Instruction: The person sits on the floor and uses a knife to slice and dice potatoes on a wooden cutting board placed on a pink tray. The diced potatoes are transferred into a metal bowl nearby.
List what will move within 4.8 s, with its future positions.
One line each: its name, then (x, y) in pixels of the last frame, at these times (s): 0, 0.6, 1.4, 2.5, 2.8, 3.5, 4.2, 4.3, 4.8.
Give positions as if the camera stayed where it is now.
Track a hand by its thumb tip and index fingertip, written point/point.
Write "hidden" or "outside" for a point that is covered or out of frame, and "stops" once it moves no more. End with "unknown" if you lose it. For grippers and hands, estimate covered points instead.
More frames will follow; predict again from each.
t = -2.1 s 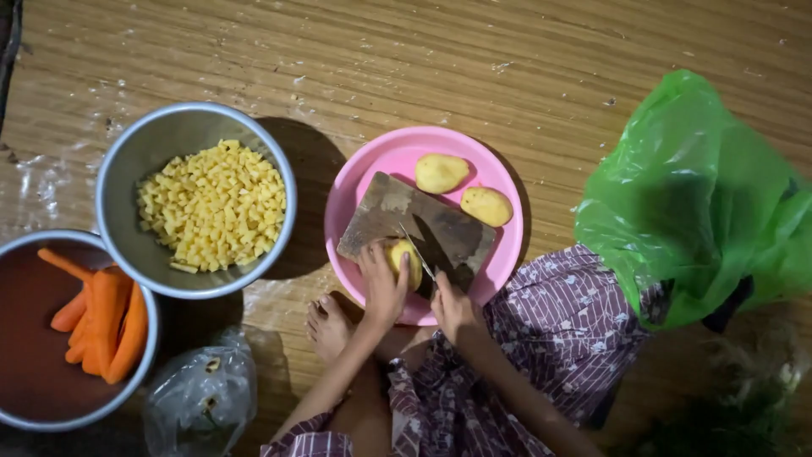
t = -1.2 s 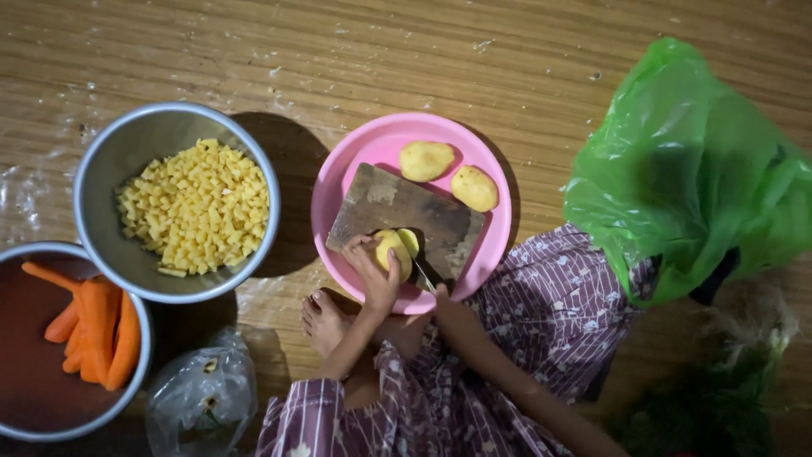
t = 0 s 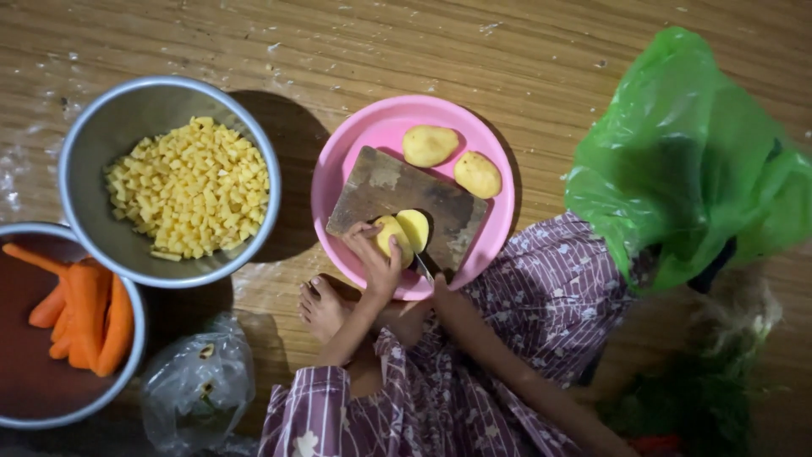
kitchen knife: (422, 265) (412, 260) (411, 257) (414, 251) (399, 247) (408, 255) (406, 245) (405, 247) (391, 269)
peeled yellow potato: (393, 240) (388, 238) (393, 237) (381, 226) (382, 224) (394, 228) (376, 246) stops
left hand: (342, 299)/(316, 278) (385, 231)/(350, 222) (387, 236)/(357, 226) (364, 221)/(362, 217) (365, 221)/(363, 215) (350, 302)/(320, 279) (360, 238)/(361, 230) stops
right hand: (437, 305)/(436, 283) (431, 304)/(428, 279) (423, 303)/(422, 295) (429, 277)/(432, 288) (413, 272)/(412, 297) (417, 306)/(424, 265) (410, 276)/(421, 262) (414, 284)/(423, 268) (409, 318)/(408, 293)

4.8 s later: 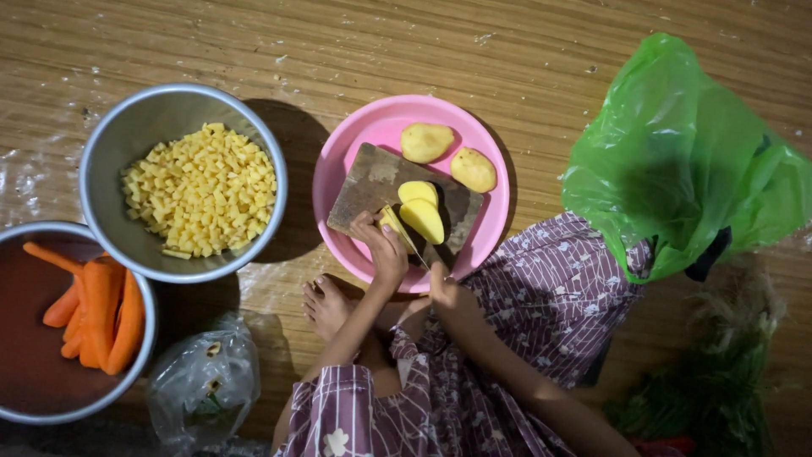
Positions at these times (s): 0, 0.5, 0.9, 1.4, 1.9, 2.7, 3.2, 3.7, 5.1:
kitchen knife: (414, 248) (403, 230) (406, 229) (408, 236) (435, 221) (442, 252) (431, 251) stops
left hand: (383, 223)/(381, 220) (386, 224)/(362, 214) (385, 221)/(360, 212) (378, 224)/(375, 214) (417, 238)/(385, 220) (372, 230)/(386, 206) (390, 220)/(396, 210) (404, 211)/(382, 203) (406, 218)/(397, 224)
right hand: (433, 294)/(431, 271) (412, 256)/(417, 262) (418, 246)/(419, 266) (425, 270)/(420, 261) (442, 255)/(450, 235) (456, 289)/(459, 261) (448, 299)/(444, 270) (453, 295)/(450, 271) (437, 292)/(439, 272)

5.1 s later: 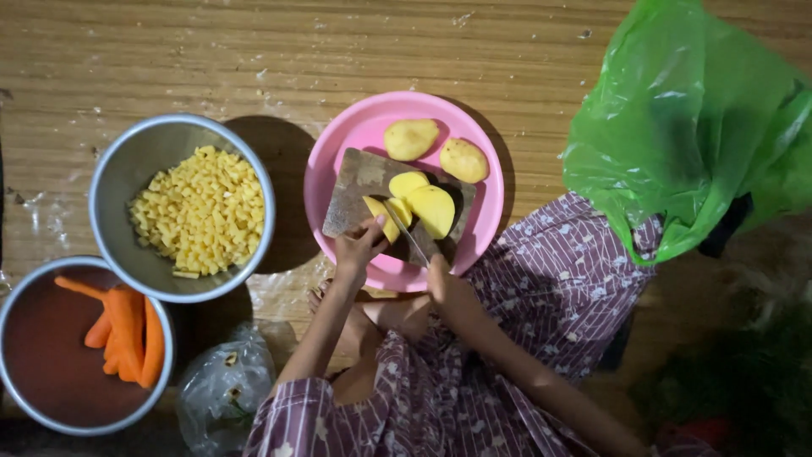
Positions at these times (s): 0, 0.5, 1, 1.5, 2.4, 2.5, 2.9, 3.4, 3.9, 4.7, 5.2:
kitchen knife: (414, 244) (405, 251) (386, 223) (392, 227) (406, 254) (403, 254) (413, 247) (400, 261) (401, 257) (391, 247) (378, 231)
peeled yellow potato: (382, 218) (379, 220) (376, 221) (384, 224) (382, 235) (380, 234) (377, 237) (377, 235) (379, 230) stops
left hand: (384, 216)/(379, 221) (384, 216)/(381, 222) (383, 217)/(379, 222) (382, 227)/(382, 231) (379, 236)/(381, 235) (377, 236)/(379, 235) (372, 239)/(368, 229) (374, 234)/(370, 229) (377, 230)/(371, 224) (380, 232)/(368, 224) (387, 234)/(375, 223)
right hand: (424, 287)/(427, 266) (413, 299)/(418, 268) (394, 268)/(398, 246) (405, 255)/(405, 246) (428, 282)/(423, 275) (422, 283)/(417, 275) (423, 287)/(429, 268) (423, 294)/(419, 273) (423, 306)/(419, 275) (408, 291)/(410, 258) (393, 264)/(398, 242)

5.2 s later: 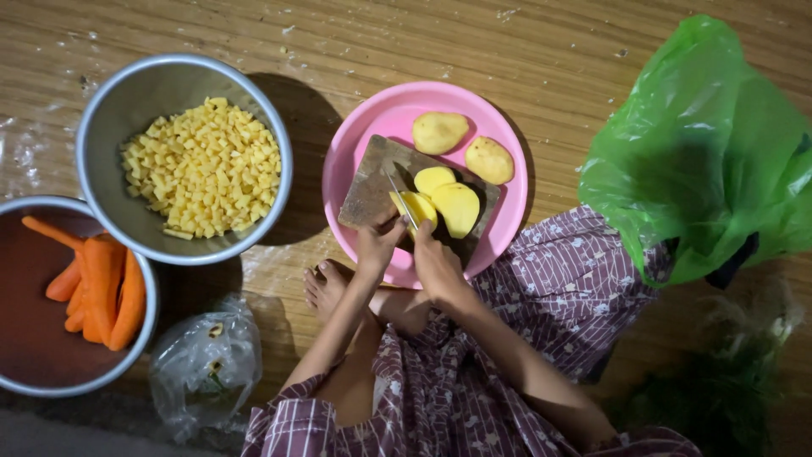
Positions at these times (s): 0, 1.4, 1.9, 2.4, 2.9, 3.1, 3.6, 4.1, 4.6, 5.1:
kitchen knife: (409, 212) (425, 216) (427, 224) (424, 219) (421, 219) (420, 216) (417, 227) (448, 270) (467, 265) (456, 266)
peeled yellow potato: (401, 209) (415, 213) (416, 212) (415, 212) (416, 208) (414, 206) (412, 210) (411, 216) stops
left hand: (411, 217)/(397, 204) (427, 231)/(408, 209) (429, 231)/(410, 210) (426, 230)/(408, 209) (427, 229)/(408, 205) (425, 226)/(408, 203) (419, 225)/(402, 200) (418, 231)/(404, 208) (424, 220)/(402, 210) (416, 216)/(399, 215)
right hand: (421, 248)/(425, 226) (432, 255)/(433, 239) (442, 270)/(446, 251) (427, 245)/(429, 239) (422, 262)/(437, 246) (426, 263)/(432, 255) (425, 268)/(433, 247) (488, 342)/(487, 310) (468, 316)/(480, 315) (464, 321)/(470, 305)

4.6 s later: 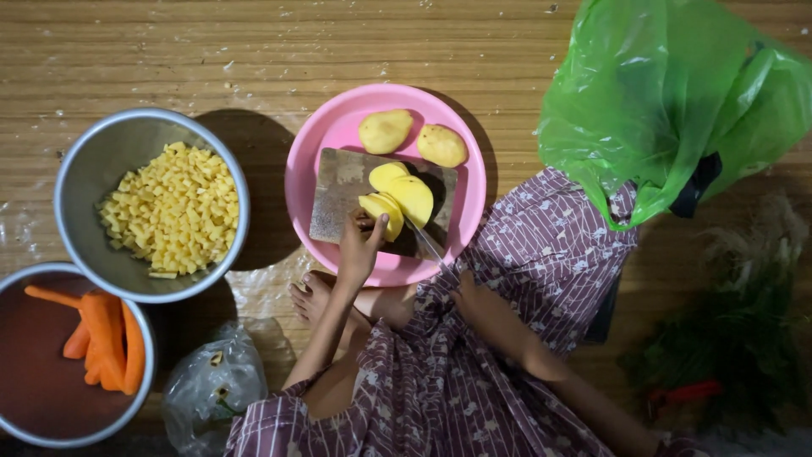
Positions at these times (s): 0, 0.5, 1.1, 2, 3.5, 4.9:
kitchen knife: (431, 250) (422, 254) (439, 251) (391, 235) (389, 232) (384, 242)
peeled yellow potato: (381, 215) (376, 218) (360, 228) (354, 227) (362, 231) (368, 231)
left hand: (386, 216)/(367, 212) (375, 214)/(364, 217) (358, 267)/(356, 201) (365, 248)/(331, 214) (375, 250)/(350, 232) (379, 245)/(364, 236)
right hand: (441, 299)/(455, 297) (438, 305)/(445, 289) (462, 300)/(468, 285) (417, 269)/(414, 248) (409, 268)/(410, 252) (401, 278)/(401, 255)

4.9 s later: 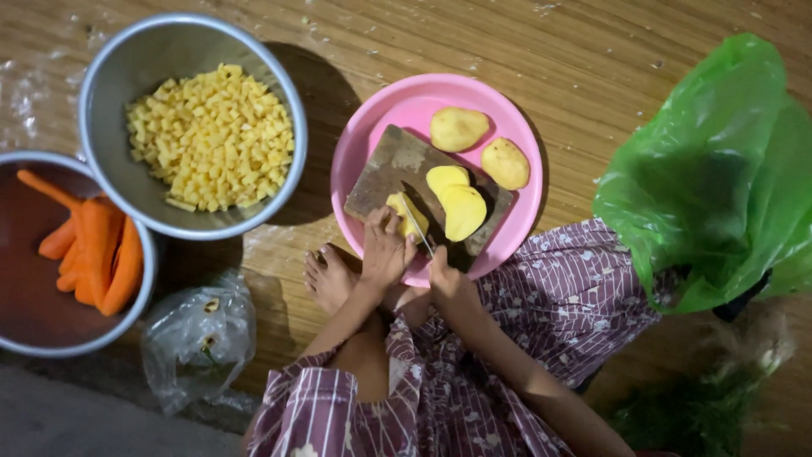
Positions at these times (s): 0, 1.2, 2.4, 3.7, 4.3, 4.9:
kitchen knife: (421, 234) (411, 215) (422, 218) (417, 209) (417, 226) (418, 213)
right hand: (427, 275)/(434, 252) (413, 278)/(425, 245) (427, 267)/(438, 249) (421, 257)/(433, 238) (418, 270)/(428, 255) (424, 256)/(434, 239)

